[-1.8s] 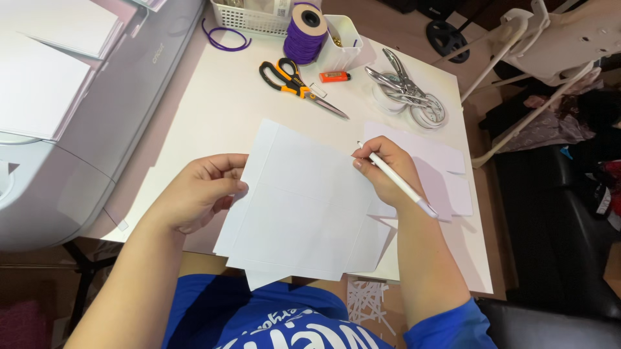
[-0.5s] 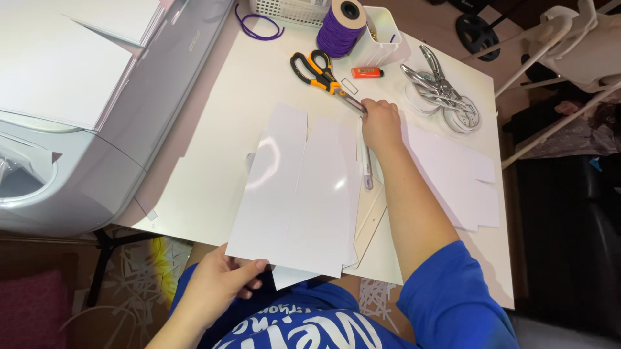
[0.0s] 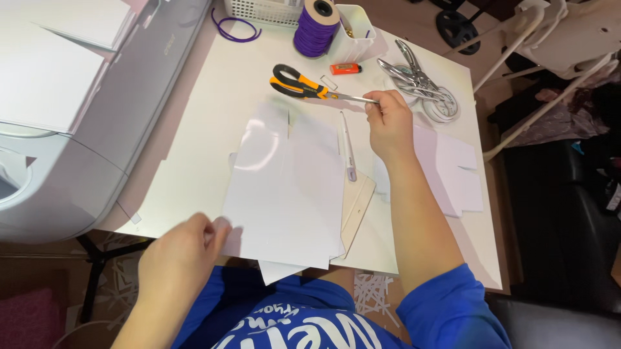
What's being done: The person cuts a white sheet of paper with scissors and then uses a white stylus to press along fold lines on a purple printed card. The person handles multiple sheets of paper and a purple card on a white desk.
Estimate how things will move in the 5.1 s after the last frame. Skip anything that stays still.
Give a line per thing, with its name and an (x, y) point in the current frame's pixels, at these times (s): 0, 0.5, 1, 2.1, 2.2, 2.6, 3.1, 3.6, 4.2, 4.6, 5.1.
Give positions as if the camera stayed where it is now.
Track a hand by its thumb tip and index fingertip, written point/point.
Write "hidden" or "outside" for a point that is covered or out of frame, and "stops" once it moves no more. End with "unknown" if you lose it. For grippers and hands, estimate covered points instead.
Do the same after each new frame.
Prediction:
orange and black scissors: (319, 92) (336, 238) (328, 207) (317, 296) (315, 299) (320, 271) (312, 262) (316, 264) (321, 269) stops
glossy white die-cut sheet: (287, 189) (286, 189) (286, 189) (286, 140) (286, 129) (304, 130) (305, 138) (310, 143) (321, 150) (313, 149) (305, 156)
left hand: (223, 224)/(206, 248) (323, 258)/(324, 215) (315, 236)/(315, 199) (243, 170)/(240, 151) (247, 164)/(242, 145) (262, 167)/(260, 148) (264, 170)/(263, 151) (267, 172)/(265, 151) (272, 175)/(271, 155) stops
right hand: (371, 107)/(364, 98) (369, 185)/(362, 184) (298, 257)/(312, 222) (324, 347)/(294, 282) (319, 343)/(299, 292) (321, 310)/(301, 271) (313, 300)/(296, 266) (327, 302)/(297, 274) (342, 308)/(298, 280) (310, 300)/(307, 263) (314, 302)/(305, 266)

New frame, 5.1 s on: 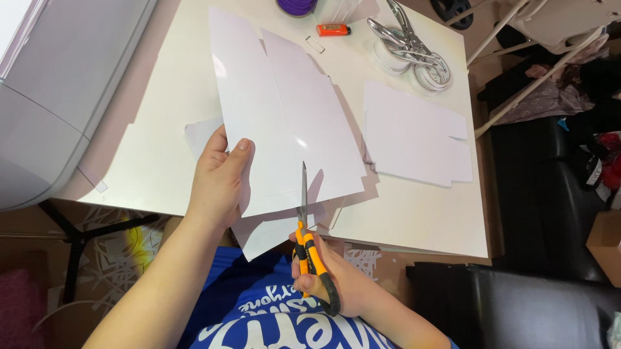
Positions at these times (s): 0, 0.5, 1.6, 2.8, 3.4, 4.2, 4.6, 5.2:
orange and black scissors: (303, 236) (304, 236) (305, 237) (305, 236) (306, 236) (337, 274) (357, 123) (297, 38)
glossy white die-cut sheet: (286, 118) (286, 123) (288, 125) (289, 125) (287, 128) (271, 126) (262, 135) (257, 131)
left hand: (247, 141)/(249, 117) (248, 143)/(250, 119) (249, 144)/(250, 119) (249, 144)/(250, 118) (251, 144)/(251, 119) (227, 136)/(229, 114) (221, 142)/(216, 117) (213, 145)/(216, 114)
right hand: (296, 272)/(289, 238) (304, 277)/(289, 238) (292, 274)/(291, 246) (290, 272)/(295, 248) (289, 271)/(295, 250) (345, 321)/(320, 265) (372, 169)/(369, 136) (314, 69)/(313, 59)

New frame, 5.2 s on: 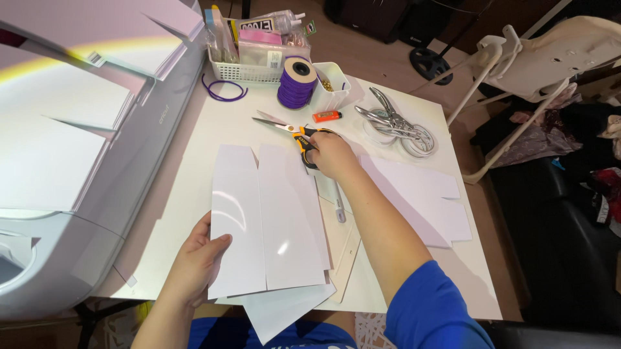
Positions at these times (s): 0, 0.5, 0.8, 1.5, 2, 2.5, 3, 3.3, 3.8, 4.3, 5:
white scoring stylus: (336, 194) (336, 194) (336, 194) (336, 194) (336, 194) (345, 173) (332, 195) (298, 217) (297, 218) (297, 218) (331, 203)
glossy white die-cut sheet: (266, 221) (279, 234) (339, 226) (410, 199) (405, 198) (412, 199) stops
glossy white die-cut sheet: (39, 121) (39, 121) (39, 121) (39, 121) (39, 121) (39, 121) (39, 121) (39, 121) outside outside (187, 183)
plain white paper sheet: (277, 306) (277, 306) (277, 306) (266, 245) (267, 244) (243, 241) (248, 235) (237, 232) (245, 234) stops
cream scoring board: (340, 242) (340, 242) (340, 242) (340, 242) (332, 232) (312, 233) (308, 240) (334, 253) stops
left hand: (229, 238)/(231, 208) (229, 241)/(220, 265) (273, 215)/(280, 203) (308, 300)/(310, 268) (344, 302)/(351, 293) (314, 307)/(328, 295) (291, 285)/(289, 257) (247, 241)/(250, 219) (101, 170)/(83, 139) (88, 153)/(78, 148) (317, 243)/(328, 225)
right hand: (312, 155)/(311, 145) (342, 154)/(329, 151) (410, 198)/(413, 184) (470, 233)/(480, 225) (440, 215)/(452, 203) (343, 188)/(343, 169) (333, 204)/(334, 188) (285, 229)/(295, 213) (285, 233)/(292, 217) (286, 233)/(291, 216) (302, 213)/(316, 204)

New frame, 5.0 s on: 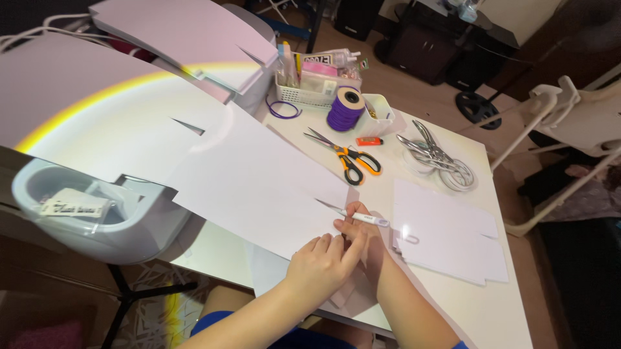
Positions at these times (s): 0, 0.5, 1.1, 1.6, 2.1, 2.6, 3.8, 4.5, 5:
white scoring stylus: (364, 217) (387, 216) (375, 217) (366, 216) (358, 214) (351, 196) stops
glossy white die-cut sheet: (247, 174) (304, 250) (299, 225) (306, 249) (289, 237) (288, 235) stops
plain white paper sheet: (270, 271) (270, 271) (270, 271) (250, 209) (223, 222) stops
left hand: (347, 247)/(360, 232) (307, 212)/(296, 178) (269, 210)/(250, 190) (253, 216)/(248, 191) (318, 250)/(316, 222) (316, 246)/(311, 222) (314, 241)/(309, 218) stops
right hand: (336, 222)/(349, 216) (357, 224)/(371, 212) (350, 212)/(365, 210) (346, 224)/(358, 215) (340, 221)/(348, 209) (333, 206)/(341, 197) stops

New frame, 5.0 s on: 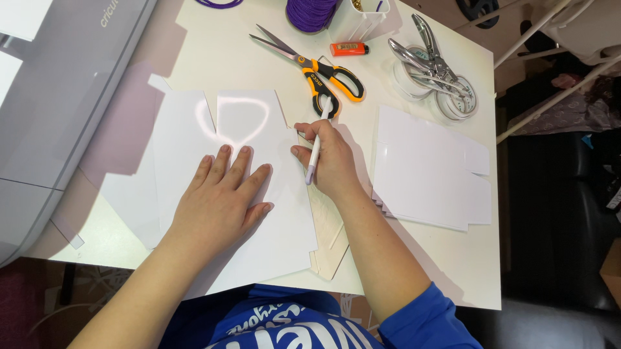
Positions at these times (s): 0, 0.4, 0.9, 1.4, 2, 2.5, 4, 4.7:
white scoring stylus: (318, 142) (317, 141) (349, 169) (337, 197) (337, 197) (336, 197) (304, 162) (303, 164)
right hand: (294, 151)/(307, 143) (294, 151)/(307, 142) (316, 188)/(337, 168) (304, 235)/(326, 201) (306, 236)/(327, 202) (306, 236)/(325, 201) (282, 171)/(294, 163) (283, 171)/(294, 163)

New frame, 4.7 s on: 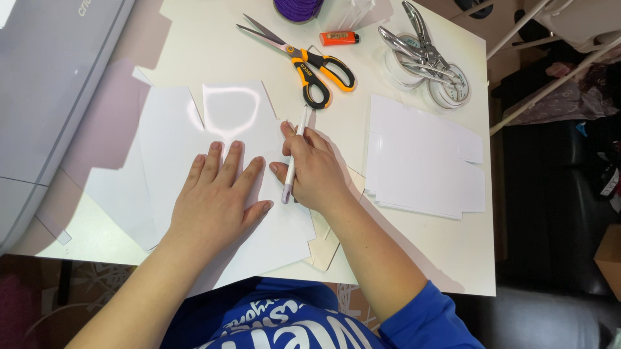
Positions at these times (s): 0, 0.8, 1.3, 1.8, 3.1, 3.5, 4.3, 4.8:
white scoring stylus: (295, 155) (296, 156) (327, 174) (324, 189) (337, 177) (329, 130) (320, 137) (328, 166)
right hand: (274, 163)/(285, 154) (274, 163)/(287, 155) (296, 199)/(318, 175) (297, 238)/(315, 192) (315, 178)/(319, 163) (295, 121)/(303, 119) (289, 125)/(287, 122) (301, 160)/(300, 163)

